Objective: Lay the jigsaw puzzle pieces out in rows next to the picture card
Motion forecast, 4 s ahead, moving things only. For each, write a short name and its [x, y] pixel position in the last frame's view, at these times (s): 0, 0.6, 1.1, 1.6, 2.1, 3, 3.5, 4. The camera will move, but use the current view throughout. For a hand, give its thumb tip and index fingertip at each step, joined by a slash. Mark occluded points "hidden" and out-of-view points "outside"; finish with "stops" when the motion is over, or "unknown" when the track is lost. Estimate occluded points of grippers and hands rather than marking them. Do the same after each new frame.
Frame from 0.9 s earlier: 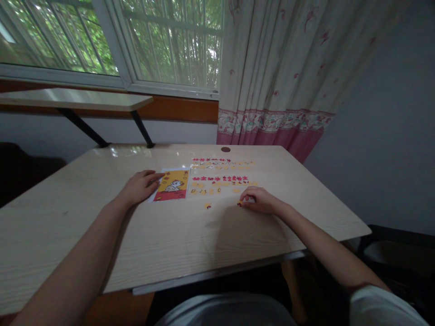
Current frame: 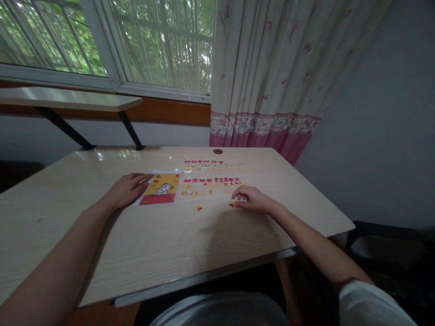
yellow puzzle piece: [211, 187] [211, 187] [211, 187] [211, 187] [211, 187] [214, 187] [220, 184] [214, 203]
left hand: [147, 182]/[150, 174] [147, 179]/[147, 173] [149, 181]/[148, 174] [178, 188]/[186, 186] [192, 188]/[197, 187] [194, 202]/[198, 203] [193, 205]/[198, 203] [194, 211]/[200, 209]
right hand: [235, 204]/[234, 199] [252, 180]/[250, 181] [249, 180]/[248, 182] [245, 180]/[244, 181] [244, 179]/[243, 180] [220, 189]/[214, 187] [223, 185]/[220, 184] [215, 206]/[216, 200]

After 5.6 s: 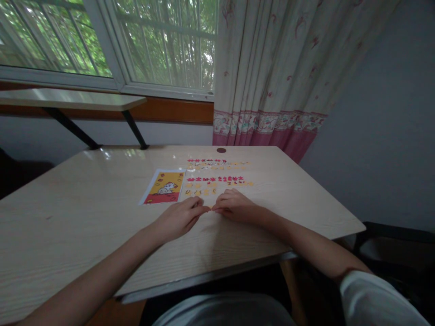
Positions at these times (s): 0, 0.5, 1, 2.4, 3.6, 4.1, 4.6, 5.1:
yellow puzzle piece: hidden hidden hidden [226, 190] [219, 206] stops
right hand: [218, 211]/[215, 212] [223, 201]/[219, 202] [222, 187]/[211, 189] [229, 190]/[225, 191] [222, 208]/[220, 205] [220, 211]/[218, 204] [218, 208]/[217, 208] [236, 198]/[236, 198]

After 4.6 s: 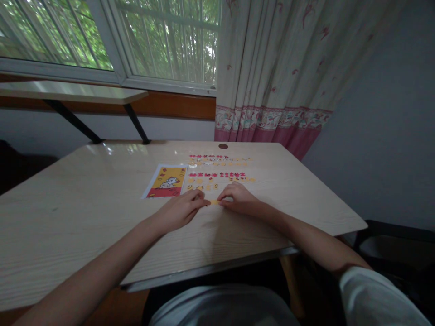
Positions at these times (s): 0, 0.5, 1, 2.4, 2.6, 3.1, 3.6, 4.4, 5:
yellow puzzle piece: hidden [233, 188] [233, 188] [234, 185] [231, 184] [221, 189] [223, 189] [226, 199] [225, 201]
left hand: [199, 206]/[210, 205] [195, 204]/[208, 202] [195, 205]/[207, 204] [203, 194]/[211, 195] [214, 193]/[218, 195] [217, 191]/[216, 195] [215, 190]/[216, 193] [211, 203]/[221, 202] [209, 202]/[219, 202]
right hand: [220, 204]/[218, 203] [238, 194]/[238, 194] [239, 195]/[238, 196] [235, 189]/[233, 188] [231, 187]/[229, 184] [226, 192]/[225, 188] [230, 191]/[229, 191] [232, 201]/[231, 202] [239, 204]/[237, 200]

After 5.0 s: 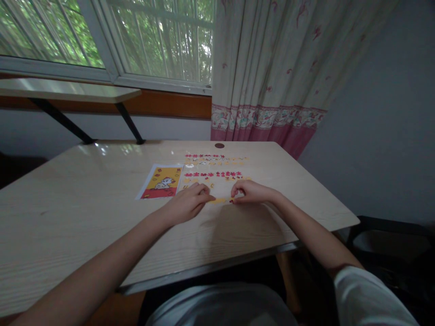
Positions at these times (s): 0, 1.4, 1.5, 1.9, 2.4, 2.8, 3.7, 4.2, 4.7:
left hand: [205, 201]/[215, 201] [199, 199]/[206, 203] [199, 199]/[207, 202] [188, 203]/[201, 204] [189, 205]/[202, 205] [193, 205]/[205, 204] [200, 203]/[212, 198] [193, 203]/[205, 197] [194, 203]/[204, 200]
right hand: [235, 202]/[233, 199] [228, 201]/[227, 201] [229, 199]/[227, 198] [233, 198]/[231, 196] [230, 201]/[231, 201] [231, 204]/[226, 202] [228, 206]/[222, 198] [233, 201]/[227, 197] [234, 200]/[229, 198]

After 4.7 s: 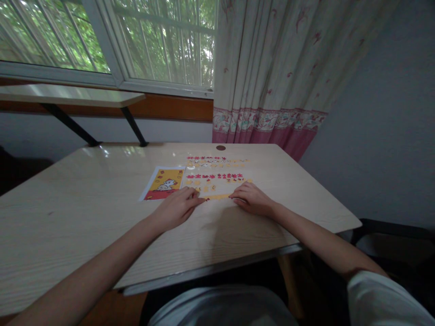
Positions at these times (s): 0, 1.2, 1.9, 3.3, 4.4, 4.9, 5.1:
yellow puzzle piece with red center: [209, 181] [209, 181] [209, 181] [209, 179] [213, 194] stops
left hand: [196, 204]/[206, 201] [173, 190]/[180, 190] [173, 191]/[180, 189] [176, 192]/[184, 191] [208, 197]/[208, 201] stops
right hand: [235, 201]/[231, 199] [253, 179]/[253, 180] [245, 186]/[241, 181] [212, 182]/[210, 181] [218, 194]/[216, 191] [216, 195]/[217, 196] [216, 196]/[217, 196]

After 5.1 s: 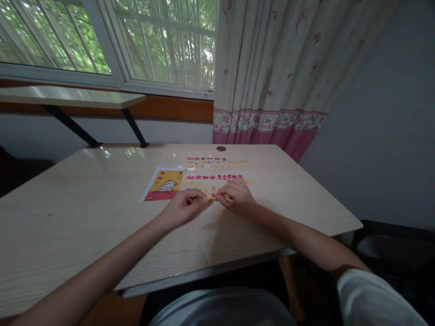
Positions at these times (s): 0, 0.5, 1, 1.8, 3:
left hand: [206, 199]/[207, 204] [194, 208]/[203, 204] [194, 209]/[204, 206] [197, 211]/[204, 206] [198, 212]/[206, 204]
right hand: [216, 197]/[217, 197] [211, 203]/[212, 204] [212, 203]/[213, 203] [214, 205]/[211, 204] [237, 198]/[234, 197]

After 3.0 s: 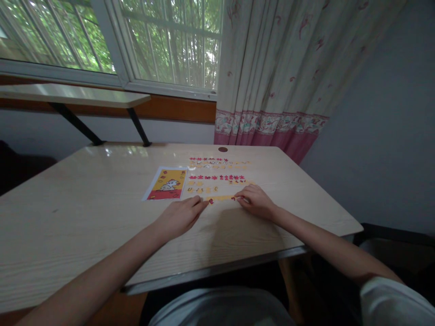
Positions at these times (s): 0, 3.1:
left hand: [200, 211]/[208, 204] [148, 186]/[151, 180]

